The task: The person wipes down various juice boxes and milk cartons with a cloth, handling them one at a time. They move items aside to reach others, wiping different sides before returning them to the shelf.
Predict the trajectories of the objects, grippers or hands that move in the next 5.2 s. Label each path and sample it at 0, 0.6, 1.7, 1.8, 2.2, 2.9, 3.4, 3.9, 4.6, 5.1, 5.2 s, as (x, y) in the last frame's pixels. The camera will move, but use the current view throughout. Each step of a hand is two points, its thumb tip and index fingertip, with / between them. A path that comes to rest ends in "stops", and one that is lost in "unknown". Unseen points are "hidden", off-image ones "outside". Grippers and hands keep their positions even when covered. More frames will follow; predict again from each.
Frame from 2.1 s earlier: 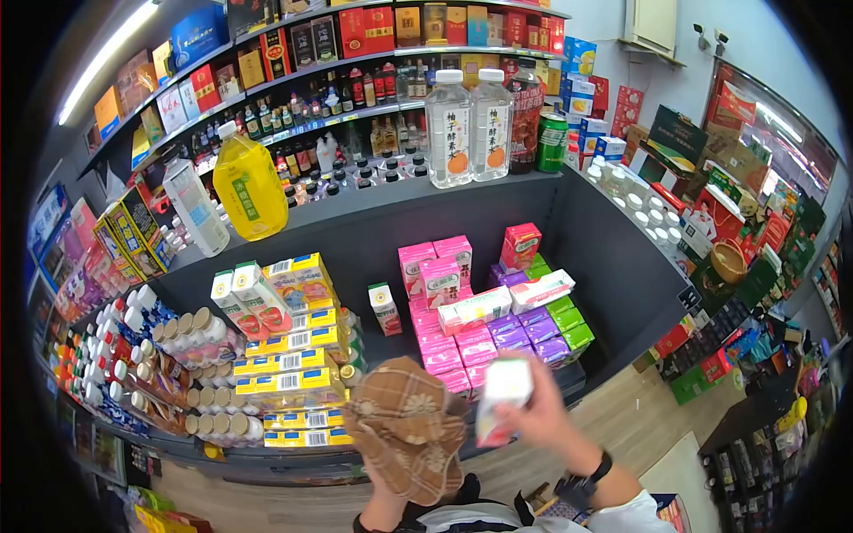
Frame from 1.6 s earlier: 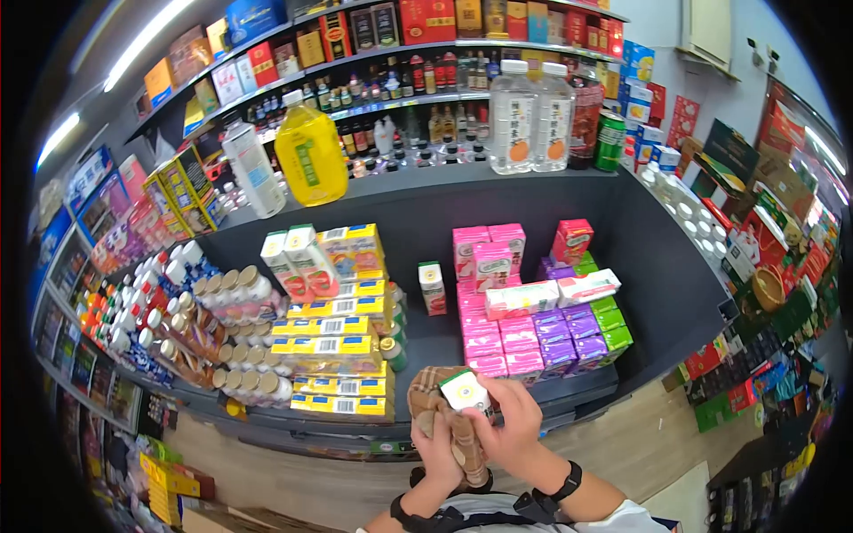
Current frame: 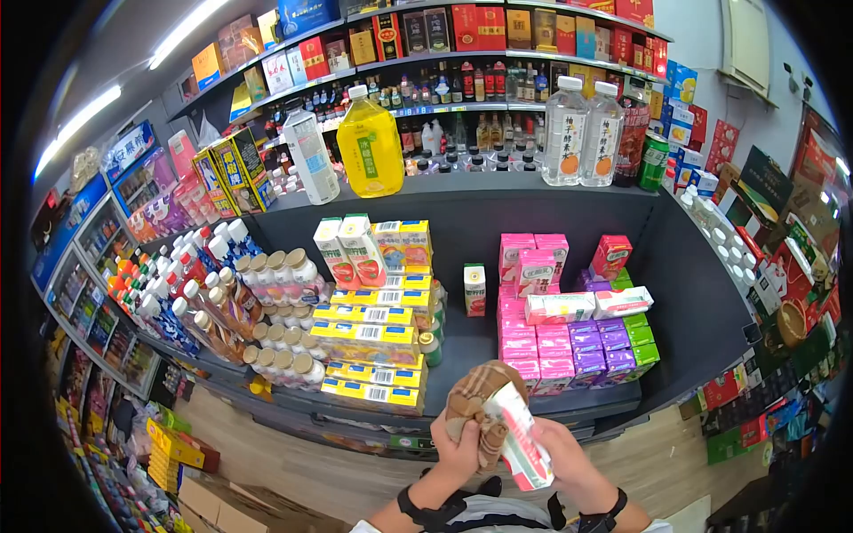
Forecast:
brown plaid cloth: (477, 404) (484, 409) (486, 404) (496, 408) (469, 416) (446, 421) (407, 415) (387, 407) (383, 405) (399, 399) (404, 399)
white grapefruit juice carton: (518, 437) (536, 386) (516, 400) (516, 421) (513, 451) (517, 377) (477, 326) (482, 313) stops
left hand: (478, 420)/(477, 403) (466, 411)/(481, 395) (490, 412)/(489, 390) (494, 414)/(492, 384) (459, 413)/(477, 394) (417, 386)/(447, 388) (382, 396)/(405, 393) (363, 389)/(386, 389) (361, 387)/(384, 385) (373, 389)/(393, 386) (379, 391)/(397, 388)
right hand: (525, 431)/(507, 424) (521, 411)/(547, 373) (509, 416)/(527, 381) (506, 421)/(518, 390) (509, 448)/(487, 418) (470, 378)/(529, 345) (459, 329)/(472, 298) (459, 321)/(483, 305) (463, 312)/(484, 301) (462, 317)/(493, 293) (461, 322)/(491, 295)

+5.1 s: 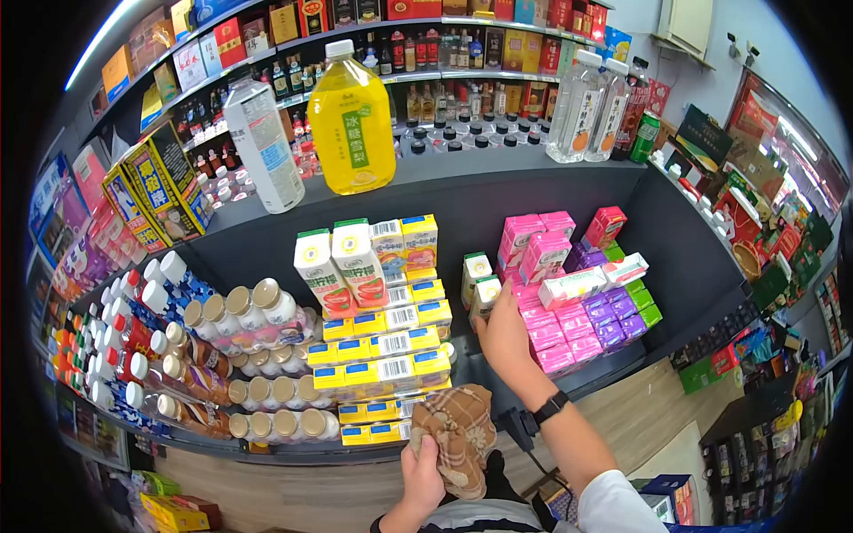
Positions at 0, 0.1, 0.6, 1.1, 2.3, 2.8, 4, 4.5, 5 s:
brown plaid cloth: (456, 433) (459, 430) (485, 407) (500, 384) (465, 383) (451, 434) (500, 421) (493, 425) (481, 436)
white grapefruit juice carton: (475, 276) (475, 276) (475, 276) (475, 276) (473, 274) (484, 237) (556, 463) (562, 457) (570, 434)
left hand: (425, 434)/(440, 419) (430, 433)/(442, 420) (464, 421)/(465, 407) (479, 388)/(487, 374) (484, 423)/(448, 374) (474, 462)/(460, 413) (495, 430)/(495, 394) (489, 434)/(485, 404) (464, 443)/(467, 412)
right hand: (480, 318)/(509, 285) (482, 324)/(510, 289) (532, 384)/(532, 370) (521, 398)/(523, 374) (465, 276)/(481, 252) (470, 244)/(495, 209) (518, 429)/(519, 423) (525, 430)/(542, 414) (544, 455)/(591, 428)

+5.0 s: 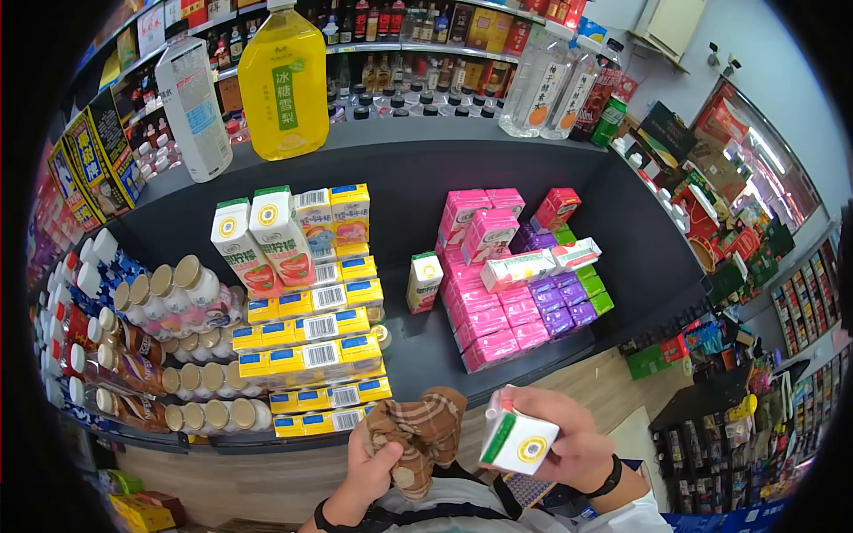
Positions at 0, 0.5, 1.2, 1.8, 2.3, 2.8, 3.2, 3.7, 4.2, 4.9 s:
brown plaid cloth: (417, 433) (415, 437) (368, 434) (347, 442) (350, 438) (445, 406) (486, 429) (485, 407) (466, 411) (485, 376)
white grapefruit juice carton: (516, 434) (498, 348) (407, 235) (408, 251) stops
white grapefruit juice carton: (518, 269) (518, 269) (518, 269) (518, 269) (518, 269) (518, 269) (518, 269) (518, 269) (520, 279) (521, 407)
left hand: (398, 442)/(401, 405) (403, 446)/(400, 407) (311, 435)/(348, 400) (280, 439)/(330, 404) (346, 445)/(329, 398) (469, 418)/(424, 361) (465, 415)/(464, 363) (431, 398)/(475, 374) (427, 418)/(438, 387) (485, 404)/(485, 364)
right hand: (487, 459)/(540, 434) (488, 324)/(534, 288) (397, 223)/(427, 213) (398, 244)/(427, 233) (372, 419)/(365, 369) (450, 436)/(469, 377) (494, 467)/(475, 414) (550, 391)/(539, 371) (537, 297)/(542, 265) (537, 440)/(560, 378)

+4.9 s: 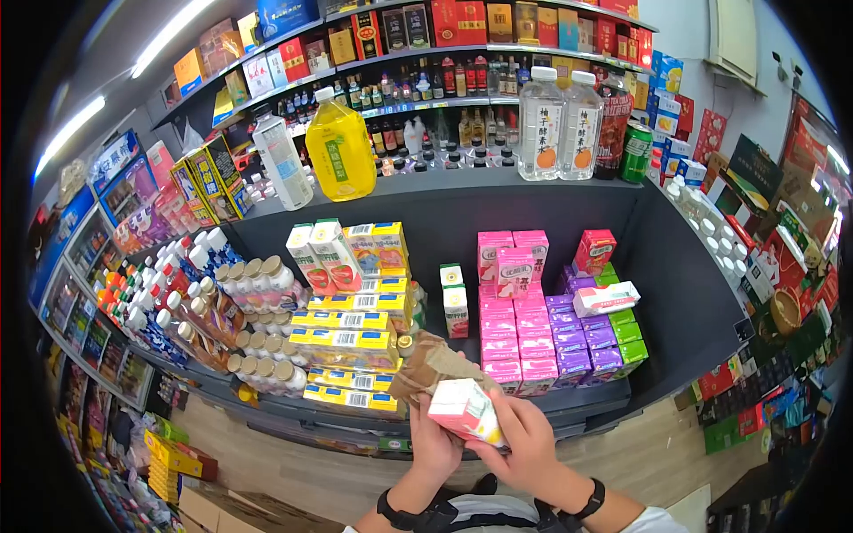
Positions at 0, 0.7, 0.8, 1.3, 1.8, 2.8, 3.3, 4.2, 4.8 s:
brown plaid cloth: (433, 369) (472, 415) (476, 412) (498, 411) (500, 419) (508, 413) (455, 437) (392, 420) (319, 429)
white grapefruit juice carton: (468, 412) (526, 406) (525, 400) (550, 423) (563, 449) (530, 473) (558, 416) (466, 433) (447, 357)
left hand: (420, 388)/(442, 363) (472, 423)/(478, 396) (475, 427)/(475, 396) (494, 428)/(499, 401) (479, 413)/(504, 401) (488, 433)/(498, 402) (437, 433)/(445, 412) (364, 422)/(364, 400) (285, 429)/(293, 406)
right hand: (467, 445)/(493, 388) (524, 423)/(541, 373) (520, 419)/(546, 370) (506, 453)/(544, 402) (507, 458)/(563, 412) (508, 481)/(505, 457) (578, 385)/(542, 391) (472, 410)/(442, 419) (451, 348)/(437, 348)

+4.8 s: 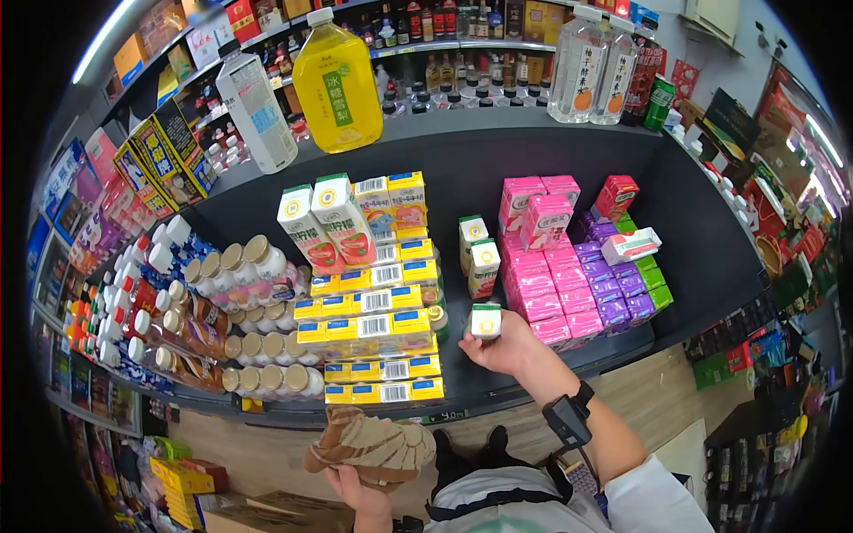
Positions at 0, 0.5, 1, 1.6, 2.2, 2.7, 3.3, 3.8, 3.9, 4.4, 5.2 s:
brown plaid cloth: (371, 448) (340, 428) (341, 416) (350, 423) (360, 428) (375, 422) (348, 432) (348, 435) (351, 434) (357, 435) (347, 437)
white grapefruit juice carton: (485, 324) (479, 318) (492, 295) (490, 294) (491, 292) (486, 292) (482, 297) stops
left hand: (332, 461)/(328, 426) (296, 436)/(301, 403) (296, 423)/(307, 386) (308, 431)/(316, 396) (326, 434)/(328, 402) (343, 434)/(342, 396) (328, 451)/(335, 410) (328, 450)/(338, 411) (331, 450)/(341, 411) (338, 451)/(344, 411) (330, 450)/(342, 416)
right hand: (486, 313)/(471, 315) (472, 347)/(509, 326) (477, 314)/(501, 304) (474, 315)/(508, 293) (465, 301)/(482, 285) (469, 313)/(511, 286) (453, 234)/(477, 224) (456, 238)/(482, 229) (463, 254)/(493, 245) (462, 258)/(491, 254) (458, 236)/(483, 232)

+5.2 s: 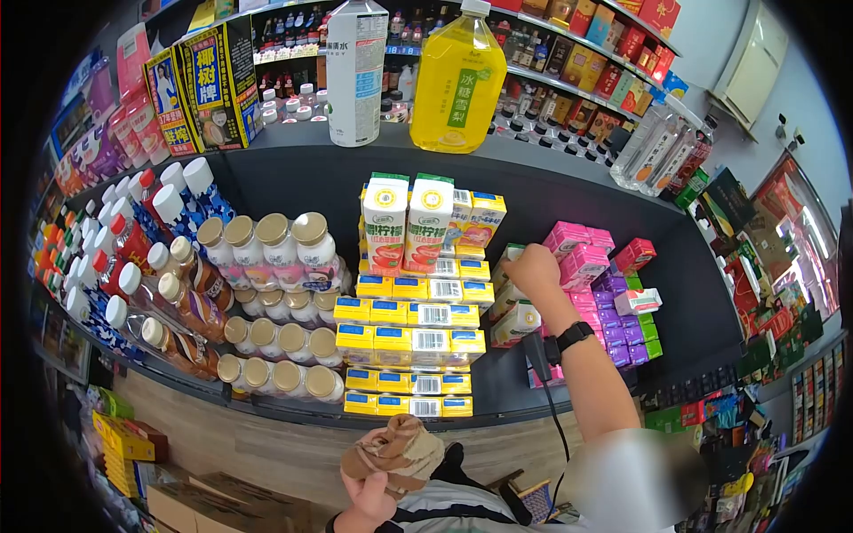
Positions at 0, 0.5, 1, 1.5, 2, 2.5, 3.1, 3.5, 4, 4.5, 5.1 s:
brown plaid cloth: (393, 454) (403, 458) (406, 458) (422, 464) (451, 450) (519, 441) (517, 380) (487, 378) (521, 432) (535, 438) (477, 440)
white grapefruit juice carton: (638, 301) (638, 301) (638, 301) (638, 301) (638, 301) (650, 292) (568, 423) (557, 429) (598, 431) (612, 420) (543, 425)
left hand: (379, 470)/(382, 430) (380, 474)/(375, 431) (384, 473)/(377, 431) (392, 472)/(392, 433) (412, 457)/(416, 428) (469, 426)/(498, 391) (504, 391)/(541, 372) (489, 407)/(498, 385) (533, 440)/(539, 418) (537, 450)/(535, 414) (480, 443)/(483, 415)
right hand: (502, 263)/(523, 263) (509, 286)/(534, 286) (514, 324)/(540, 322) (526, 329)/(554, 323) (638, 287)/(660, 310) (633, 295)/(649, 306) (536, 458)/(596, 410) (536, 456)/(591, 418) (587, 469)/(634, 409) (560, 442)/(622, 397) (510, 466)/(581, 423)

